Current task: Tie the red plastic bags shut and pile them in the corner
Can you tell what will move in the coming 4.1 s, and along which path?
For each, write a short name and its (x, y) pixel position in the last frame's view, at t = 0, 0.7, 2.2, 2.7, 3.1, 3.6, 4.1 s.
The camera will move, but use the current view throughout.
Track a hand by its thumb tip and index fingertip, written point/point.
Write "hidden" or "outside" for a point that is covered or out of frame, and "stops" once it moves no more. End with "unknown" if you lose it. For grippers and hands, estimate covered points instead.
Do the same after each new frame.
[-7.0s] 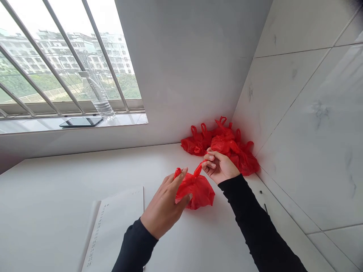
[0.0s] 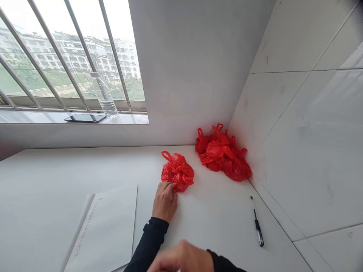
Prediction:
red plastic bag: (178, 173) (190, 202) (188, 208) (183, 204) (176, 203) (180, 215) (185, 218)
left hand: (173, 191)/(178, 186) (187, 203)/(186, 202) (173, 195)/(172, 193) (160, 190)/(160, 192) (164, 189)/(156, 191) (165, 190)/(163, 188) (177, 207)/(177, 191)

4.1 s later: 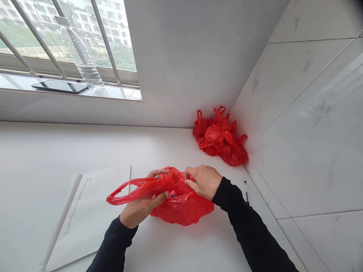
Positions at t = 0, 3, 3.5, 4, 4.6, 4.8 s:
red plastic bag: (179, 201) (171, 200) (173, 198) (169, 198) stops
right hand: (188, 182)/(188, 182) (192, 190)/(194, 193) (194, 190)/(188, 175) (187, 205)/(173, 192) (182, 204)/(169, 199) (178, 205)/(168, 198)

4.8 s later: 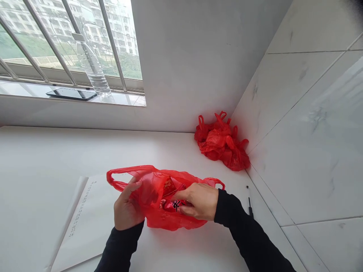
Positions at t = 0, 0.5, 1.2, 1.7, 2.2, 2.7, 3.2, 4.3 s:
red plastic bag: (170, 201) (171, 200) (169, 201) (174, 202) (173, 204) (175, 194) (186, 176) (186, 175)
left hand: (142, 182)/(143, 171) (142, 183)/(140, 174) (141, 183)/(140, 173) (141, 183)/(142, 171) (143, 184)/(145, 169) (142, 173)/(145, 175) (164, 130)/(166, 144) (158, 131)/(164, 148)
right hand: (181, 208)/(171, 202) (186, 210)/(184, 205) (180, 205)/(172, 204) (196, 195)/(196, 200) (193, 206)/(186, 199) (219, 164)/(209, 163) (217, 148)/(219, 145) (215, 142)/(213, 148)

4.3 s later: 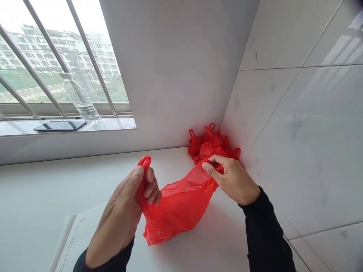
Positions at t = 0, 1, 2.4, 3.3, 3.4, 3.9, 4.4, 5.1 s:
red plastic bag: (177, 208) (190, 233) (172, 229) (168, 211) (167, 208) (166, 208) (167, 205) (171, 199)
left hand: (143, 168)/(152, 183) (196, 212)/(188, 240) (179, 198)/(183, 203) (156, 185)/(169, 177) (157, 186)/(166, 179) (159, 188)/(154, 195) (149, 199)/(138, 216) (143, 207)/(126, 223)
right hand: (205, 164)/(205, 169) (183, 192)/(176, 187) (185, 178)/(179, 181) (170, 183)/(169, 186) (172, 180)/(172, 181) (178, 169)/(179, 172) (180, 168)/(183, 169) (184, 169)/(186, 170)

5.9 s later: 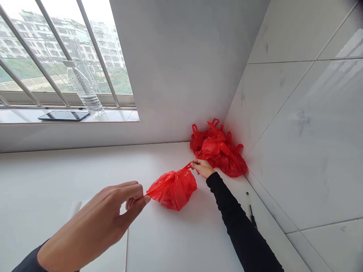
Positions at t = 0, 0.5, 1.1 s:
red plastic bag: (175, 190) (177, 192) (178, 196)
left hand: (145, 200)/(128, 212) (154, 203)/(155, 189) (171, 198)/(175, 177)

